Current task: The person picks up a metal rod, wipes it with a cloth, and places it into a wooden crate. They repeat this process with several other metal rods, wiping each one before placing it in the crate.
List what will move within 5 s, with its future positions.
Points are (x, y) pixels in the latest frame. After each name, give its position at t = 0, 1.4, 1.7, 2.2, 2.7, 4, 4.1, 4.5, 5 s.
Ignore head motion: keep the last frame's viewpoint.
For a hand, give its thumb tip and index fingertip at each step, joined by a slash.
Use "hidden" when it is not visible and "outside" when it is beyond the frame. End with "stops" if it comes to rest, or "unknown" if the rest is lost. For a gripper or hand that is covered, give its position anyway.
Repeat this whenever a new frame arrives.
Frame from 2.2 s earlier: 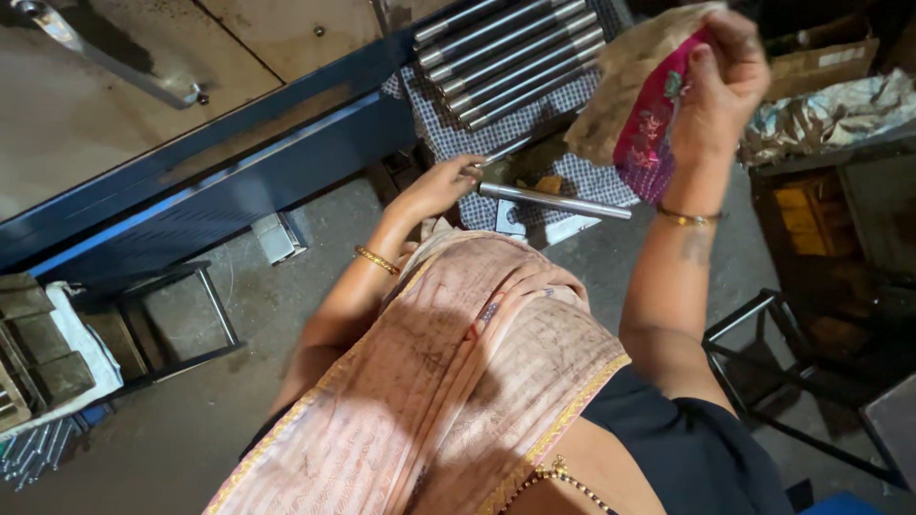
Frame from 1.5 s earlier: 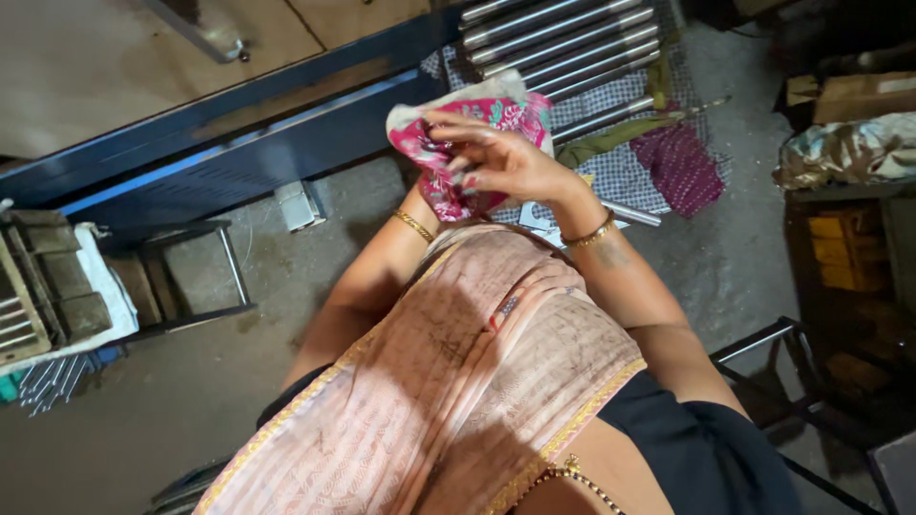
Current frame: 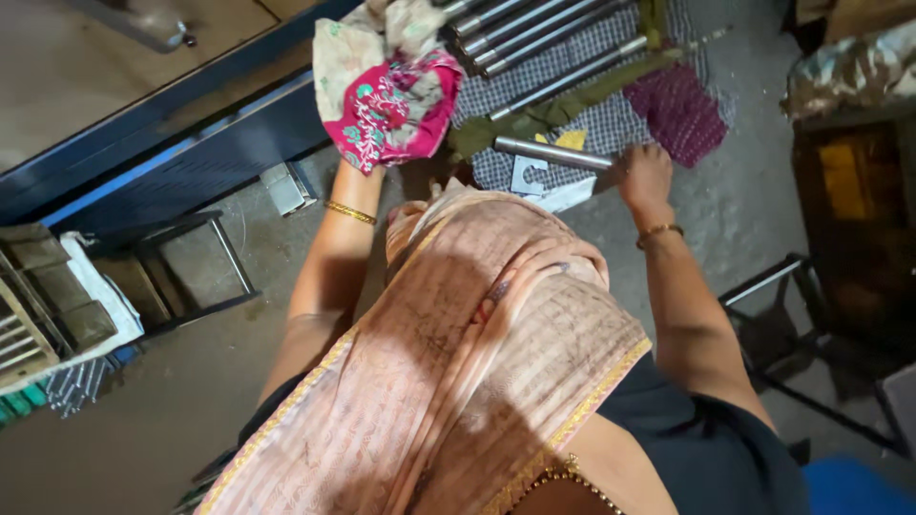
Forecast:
shiny steel tube: (558, 154) (414, 82) (406, 123) (409, 124) (407, 94) (403, 55) (388, 61) outside (416, 16)
cream and pink floral rag: (384, 86) (474, 74) (432, 80) (362, 51) (349, 16) (397, 36) (436, 30) (499, 68) (491, 143)
left hand: (398, 63)/(403, 32) (432, 42)/(438, 36) (410, 66)/(409, 69) (315, 21)/(340, 6) outside (391, 17)/outside (416, 6)/outside (502, 25)/outside (512, 81)/(494, 20)
right hand: (602, 155)/(620, 139) (481, 134)/(487, 115) (479, 154)/(482, 131) (500, 169)/(499, 155) (523, 140)/(527, 121) (505, 121)/(517, 90) (539, 106)/(519, 77) (559, 50)/(536, 7) (494, 157)/(469, 66)

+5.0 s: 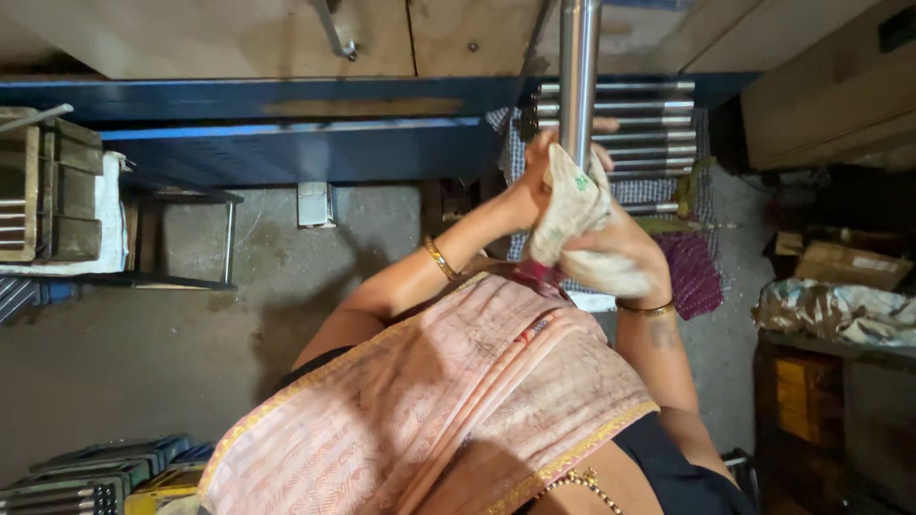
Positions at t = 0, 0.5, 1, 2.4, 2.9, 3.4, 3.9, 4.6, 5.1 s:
shiny steel tube: (577, 114) (520, 151) (476, 135) (455, 150) (491, 157) (514, 163) (491, 161) (442, 161) (330, 153)
cream and pink floral rag: (580, 222) (557, 210) (566, 218) (610, 199) (613, 119) stops
cleaning rod wrapped in green cloth: (658, 225) (658, 225) (658, 225) (658, 225) (658, 225) (653, 236) (647, 238) (717, 205) (566, 233)
left hand: (595, 190)/(600, 144) (516, 134)/(531, 136) (455, 86)/(463, 120) (472, 140)/(459, 153) (519, 154)/(500, 165) (542, 164)/(525, 169) (520, 153)/(501, 163) (466, 146)/(451, 159) (337, 127)/(335, 148)
right hand: (566, 237)/(566, 167) (550, 227)/(574, 202) (566, 242)/(576, 196) (652, 175)/(638, 173) (661, 167)/(694, 175) (650, 230)/(658, 240) (650, 224)/(647, 232) (709, 218)/(702, 196) (532, 247)/(533, 245)

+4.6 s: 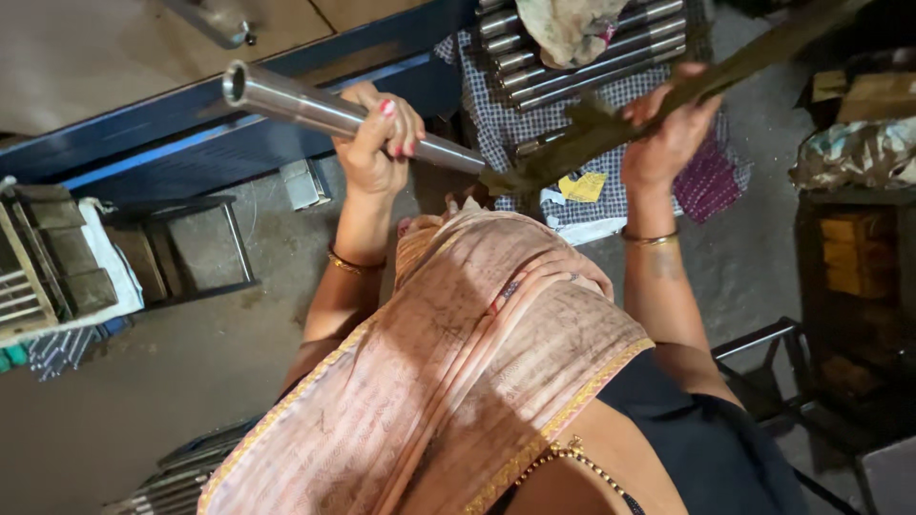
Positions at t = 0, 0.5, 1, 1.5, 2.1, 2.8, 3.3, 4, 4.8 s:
shiny steel tube: (365, 126) (247, 153) (206, 206) (153, 313) (213, 321) (266, 300) (242, 320) (379, 257) (349, 318)
cleaning rod wrapped in green cloth: (666, 100) (536, 156) (445, 102) (373, 239) (230, 435) (183, 443) (153, 427) (356, 249) (478, 187)
left hand: (384, 102)/(375, 120) (242, 124)/(251, 146) (121, 210)/(153, 224) (77, 336)/(110, 345) (142, 323)/(169, 332) (201, 302)/(224, 310) (199, 304)/(217, 314) (385, 262)/(386, 258) (369, 312)/(372, 303)
right hand: (689, 98)/(679, 73) (516, 174)/(515, 171) (568, 147)/(560, 131) (579, 158)/(536, 154) (373, 307)/(325, 294) (326, 313)/(351, 284) (325, 280)/(328, 260) (385, 173)/(376, 182) (570, 65)/(551, 77)

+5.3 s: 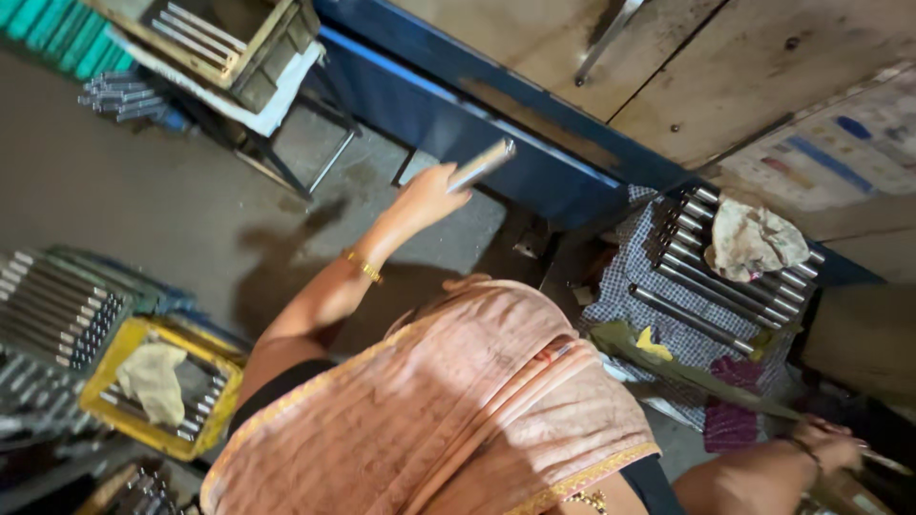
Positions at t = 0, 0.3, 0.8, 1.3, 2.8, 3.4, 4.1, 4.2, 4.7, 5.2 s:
shiny steel tube: (451, 183) (510, 159) (508, 183) (463, 202) (389, 228) (357, 204) (385, 236) (385, 241) (361, 227) (326, 220)
cleaning rod wrapped in green cloth: (723, 389) (733, 386) (718, 365) hidden (493, 326) stops
left hand: (467, 198)/(456, 185) (535, 167)/(525, 149) (518, 192)/(525, 179) (476, 215)/(481, 196) (413, 240)/(410, 227) (309, 180)/(328, 194) (400, 205)/(415, 214) (393, 200)/(411, 212) (348, 183)/(362, 198) (295, 194)/(316, 204)
right hand: (883, 442)/(861, 422) (861, 402)/(841, 387) (785, 356)/(782, 356) (693, 281)/(707, 272) (387, 210)/(383, 203) (439, 228)/(432, 188) (354, 250)/(345, 214) (357, 255)/(348, 219) (377, 252)/(352, 237) (362, 243)/(352, 220)

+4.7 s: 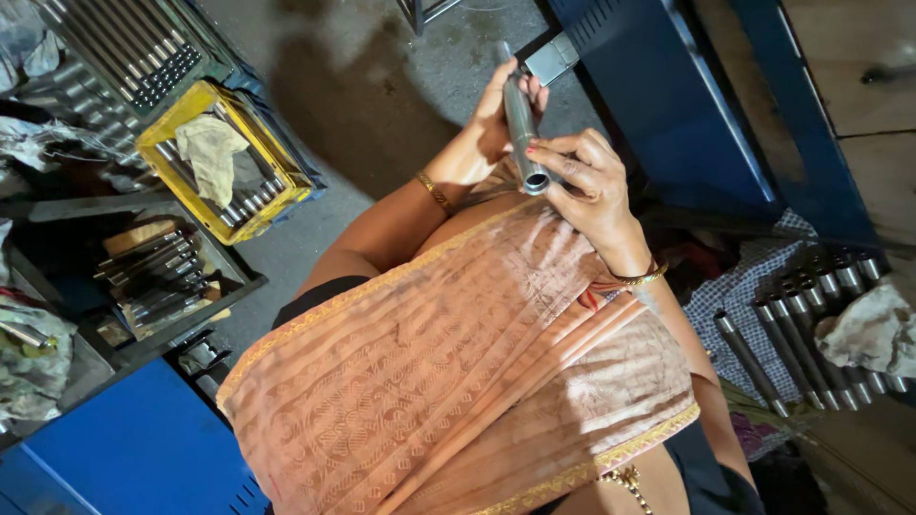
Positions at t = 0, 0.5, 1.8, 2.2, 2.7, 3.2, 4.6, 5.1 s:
shiny steel tube: (520, 122) (484, 93) outside outside outside outside outside outside
left hand: (515, 51)/(521, 78) (450, 34)/(467, 58) outside outside outside outside outside (512, 11)/(514, 3)
right hand: (543, 174)/(532, 148) (528, 152)/(535, 122) outside outside outside outside outside (584, 35)/(589, 32)

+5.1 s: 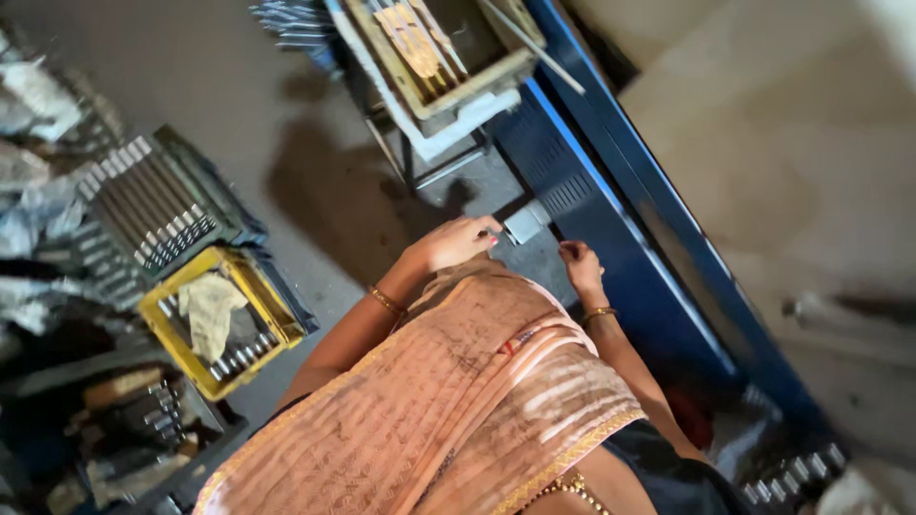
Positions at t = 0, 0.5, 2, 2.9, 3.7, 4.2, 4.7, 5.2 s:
cream and pink floral rag: (880, 494) (880, 494) outside (898, 505) outside outside outside outside
left hand: (494, 242)/(496, 231) (565, 314)/(570, 301) (772, 474)/(783, 471) (856, 449)/(870, 464) (849, 479)/(853, 510) (908, 402)/outside (902, 487)/(914, 482) outside
right hand: (556, 243)/(560, 238) (635, 339)/(631, 335) outside (793, 472)/(827, 464) (883, 509)/(879, 498) (777, 500)/(824, 489) outside outside

